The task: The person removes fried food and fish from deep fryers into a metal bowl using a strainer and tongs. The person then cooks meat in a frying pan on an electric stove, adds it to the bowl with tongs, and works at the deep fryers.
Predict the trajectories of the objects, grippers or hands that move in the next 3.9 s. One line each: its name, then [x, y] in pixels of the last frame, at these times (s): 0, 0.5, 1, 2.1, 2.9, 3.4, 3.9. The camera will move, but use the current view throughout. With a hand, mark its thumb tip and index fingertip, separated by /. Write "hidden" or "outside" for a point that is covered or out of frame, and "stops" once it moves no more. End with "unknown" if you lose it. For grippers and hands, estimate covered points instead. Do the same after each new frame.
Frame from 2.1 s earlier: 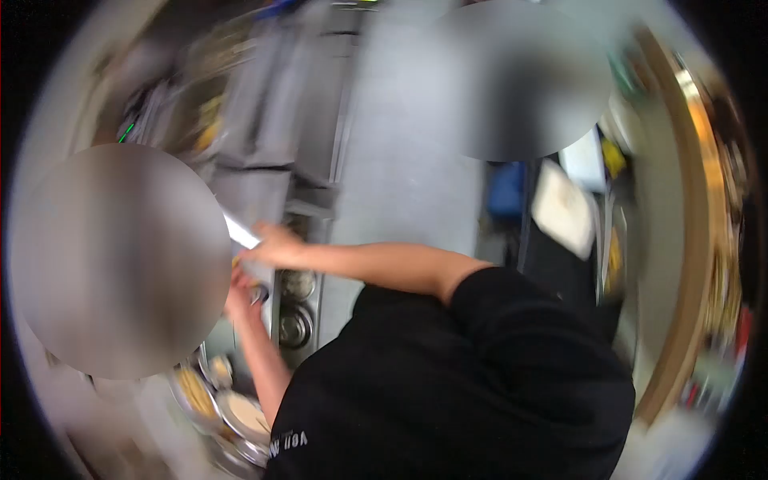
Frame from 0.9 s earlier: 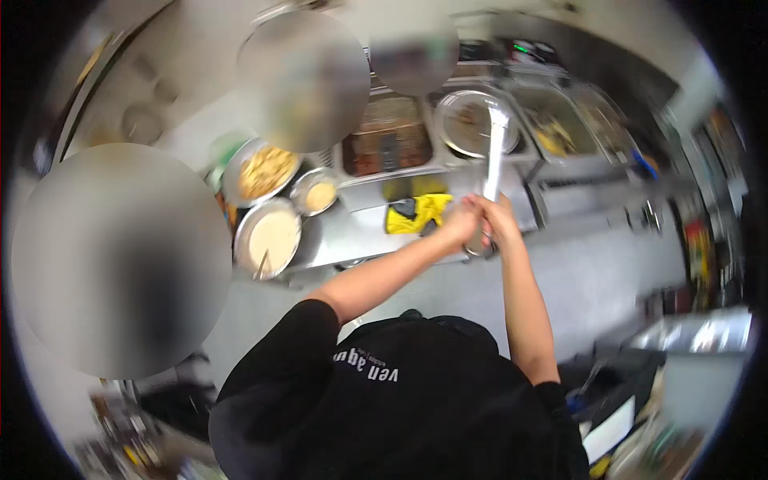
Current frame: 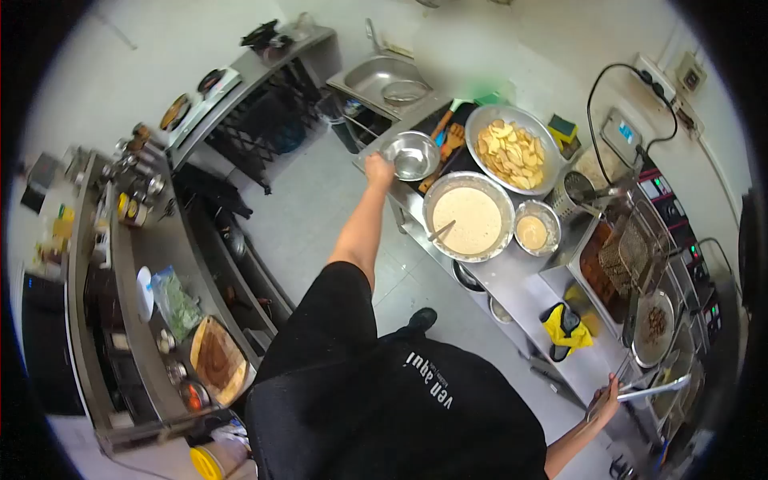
small steel bowl: [410, 156] [410, 155] [412, 151] [409, 150] [580, 380] [600, 395] [605, 403]
round mesh strainer with long handle: [654, 328] [654, 328] [654, 328] [654, 328] [654, 328] [654, 328] [664, 344]
left hand: [387, 161]/[378, 155] [384, 155]/[373, 154] [389, 142]/[383, 147] [388, 133]/[386, 124] [576, 358]/[576, 355] [588, 375]/[583, 366] [620, 413]/[615, 412]
right hand: [618, 378]/[616, 378] [617, 376]/[618, 378] [617, 376]/[618, 380] [616, 374]/[619, 374] [625, 390]/[629, 391] [625, 403]/[630, 400] [623, 398]/[625, 395]

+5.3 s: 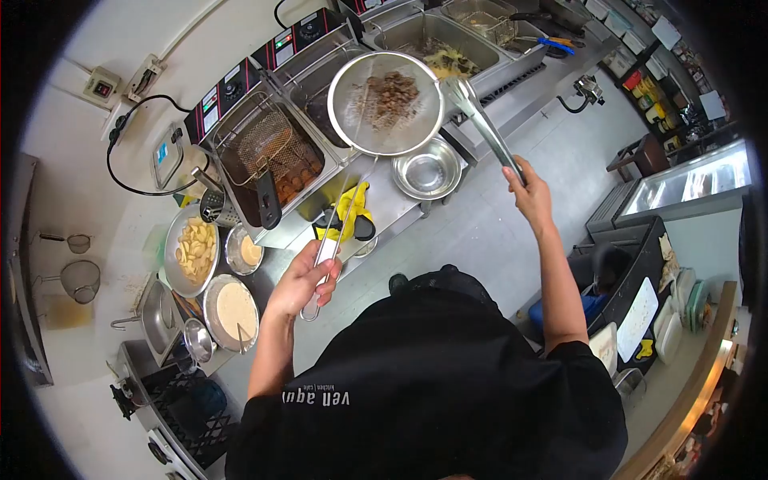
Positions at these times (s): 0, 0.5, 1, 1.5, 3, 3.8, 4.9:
metal tongs: [490, 132] [489, 166] [483, 162] [475, 168] [463, 168] [446, 173] [474, 165]
round mesh strainer with long handle: [385, 103] [417, 133] [411, 130] [412, 135] [420, 135] [412, 141] [227, 104]
fried brown meat bits: [390, 98] [422, 131] [419, 134] [431, 183] stops
left hand: [332, 261]/[336, 253] [342, 262]/[344, 257] [333, 250]/[336, 238] [324, 255]/[327, 243] [314, 269]/[316, 259] [323, 274]/[323, 264] [247, 250]/[247, 247]
right hand: [505, 170]/[515, 159] [508, 200]/[514, 192] [508, 196]/[511, 187] [500, 193]/[500, 181] [510, 187]/[499, 177] [479, 166]/[477, 168] [505, 184]/[504, 167]

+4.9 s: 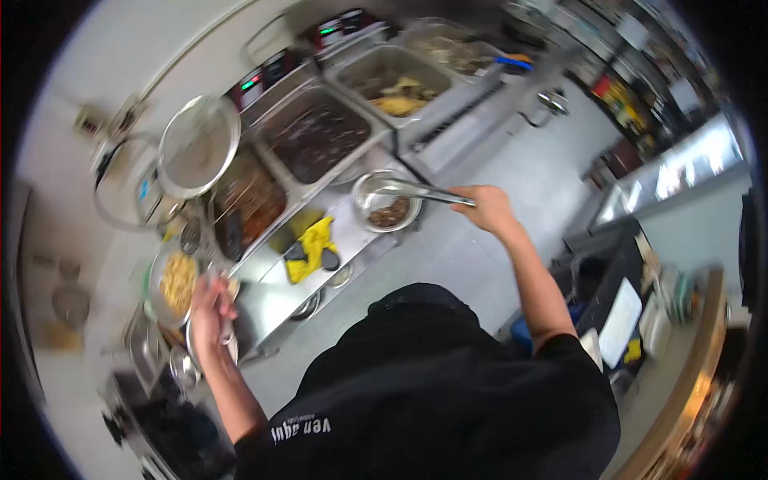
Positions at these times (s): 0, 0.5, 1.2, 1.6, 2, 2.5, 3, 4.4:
metal tongs: [422, 192] [428, 196] [426, 187] [445, 108] [420, 88] [416, 86] [437, 70] [462, 49]
round mesh strainer with long handle: [199, 146] [211, 162] stops
whole fried fish: [398, 102] [398, 102] [398, 102] [398, 102] [399, 101] [401, 94] [397, 83] [398, 89]
wire fryer rack: hidden hidden [387, 89] [387, 89] [387, 89] [387, 89] [387, 89] [403, 80]
left hand: [217, 281]/[218, 278] [222, 249]/[240, 254] [200, 273]/[233, 275] [210, 298]/[236, 298] [351, 263]/[347, 265] [389, 226]/[373, 231] [388, 229]/[376, 225] [383, 232]/[372, 225]
right hand: [454, 207]/[452, 190] [452, 218]/[455, 202] [456, 211]/[457, 198] [491, 137]/[489, 122] [453, 92]/[452, 94] [444, 86]/[443, 88] [466, 73]/[464, 67] [491, 56]/[489, 50]

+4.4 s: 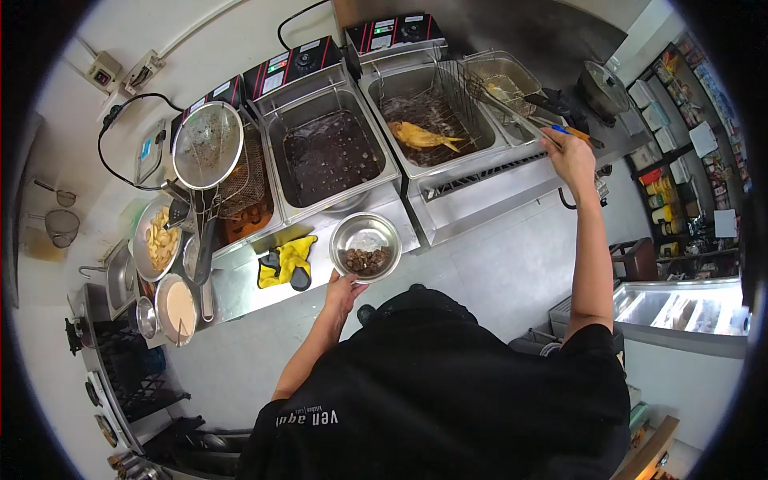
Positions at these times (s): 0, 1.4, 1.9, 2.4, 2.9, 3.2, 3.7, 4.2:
metal tongs: [516, 116] [563, 41] [574, 56] [586, 63] [590, 60] [588, 58] [600, 84] [511, 104]
small steel bowl: [365, 247] [362, 250] [373, 257] [377, 253] [445, 108] [498, 42] [516, 28] [511, 25]
fried brown meat bits: [366, 259] [363, 262] [374, 269] [381, 267] [441, 130] [494, 58] [513, 41] [506, 37]
whole fried fish: [422, 137] [464, 79] [485, 75] stops
wire fryer rack: [439, 118] [487, 78] [507, 76] [507, 76] [509, 78] [514, 87] [503, 71] [503, 71]
left hand: [356, 276]/[349, 263] [350, 279]/[345, 265] [360, 291]/[354, 275] [357, 290]/[352, 273] [408, 127]/[410, 112] [476, 47]/[472, 46] [497, 28]/[492, 31] [493, 25]/[488, 27]
right hand: [546, 140]/[546, 130] [593, 69]/[595, 63] [597, 85]/[600, 79] [608, 89]/[611, 80] [613, 81]/[616, 72] [612, 82]/[615, 71] [623, 105]/[627, 93] [529, 115]/[527, 131]

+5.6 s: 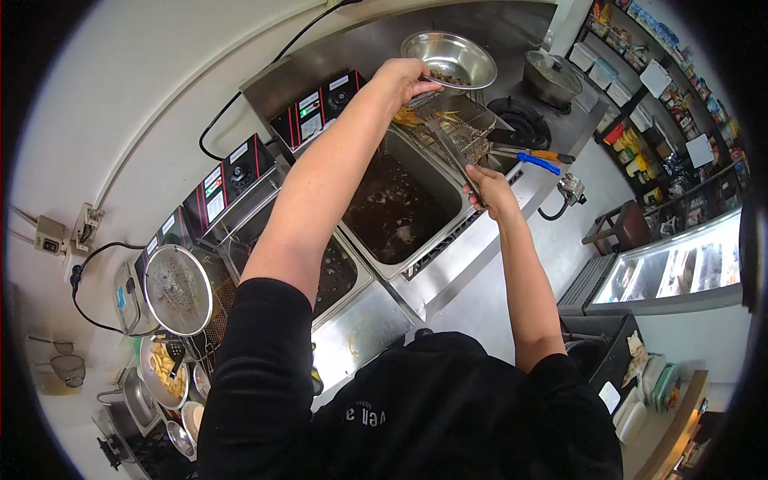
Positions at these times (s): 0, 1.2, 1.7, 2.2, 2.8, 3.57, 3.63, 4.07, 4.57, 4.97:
metal tongs: [449, 150] [490, 151] [546, 201] [571, 198] [506, 220] [604, 280] [614, 289] [621, 324] outside outside
small steel bowl: [449, 61] [423, 75] [396, 120] [390, 163] [414, 186] [499, 199] [511, 206] [480, 299] outside outside
fried brown meat bits: [446, 79] [421, 93] [396, 139] [390, 183] [417, 209] [489, 232] [500, 238] [463, 327] outside outside
whole fried fish: [418, 118] [450, 115] [481, 150] [492, 138] [426, 165] [482, 200] [492, 207] [481, 277] [313, 455] outside
left hand: [428, 70]/[426, 71] [401, 86]/[399, 87] [374, 137]/[373, 135] [366, 181]/[367, 177] [393, 219]/[391, 202] [473, 234]/[468, 209] [482, 238]/[479, 215] [447, 331]/[447, 308] outside outside
right hand: [469, 166]/[465, 178] [513, 166]/[508, 169] [583, 233]/[573, 233] [609, 234]/[599, 229] [554, 253]/[542, 248] [641, 313]/[630, 326] [648, 326]/[636, 338] [668, 371]/[663, 360] outside/[423, 479] outside

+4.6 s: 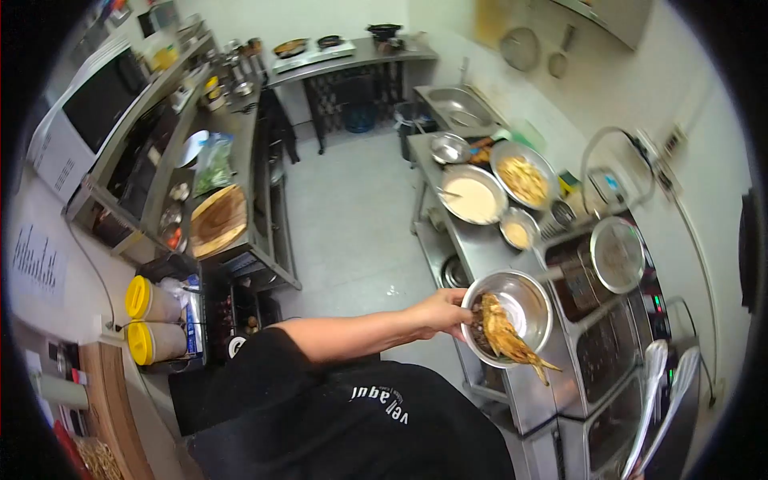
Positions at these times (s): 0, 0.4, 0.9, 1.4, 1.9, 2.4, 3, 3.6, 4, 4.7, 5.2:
metal tongs: [654, 414] [470, 100] [378, 50] [336, 25] [331, 29] [334, 28] [332, 28] [333, 30] [336, 21] [336, 24] [333, 27]
small steel bowl: [506, 318] [329, 170] [298, 96] [287, 71] [304, 51] [310, 48] [310, 49] [313, 49] [314, 54] [314, 60] [314, 61]
fried brown meat bits: [482, 330] [318, 189] [292, 105] [286, 77] [303, 55] [312, 52] [312, 53] [314, 53] [315, 58] [316, 64] [316, 64]
whole fried fish: [509, 336] [337, 180] [303, 99] [292, 71] [307, 51] [314, 47] [314, 49] [317, 49] [318, 53] [318, 59] [317, 61]
left hand: [454, 307]/[467, 290] [306, 186]/[312, 177] [284, 107]/[286, 105] [280, 80]/[279, 79] [297, 57]/[297, 58] [307, 54]/[305, 55] [307, 55]/[305, 56] [309, 55]/[307, 56] [310, 59]/[308, 60] [311, 65]/[308, 66] [309, 65]/[305, 70]
right hand: [637, 456]/[631, 454] [483, 137]/[490, 137] [383, 56]/[393, 54] [345, 27]/[349, 25] [340, 29]/[341, 28] [343, 24]/[344, 23] [341, 24]/[341, 23] [342, 26]/[342, 25] [344, 19]/[345, 18] [345, 22]/[345, 21] [341, 25]/[342, 24]

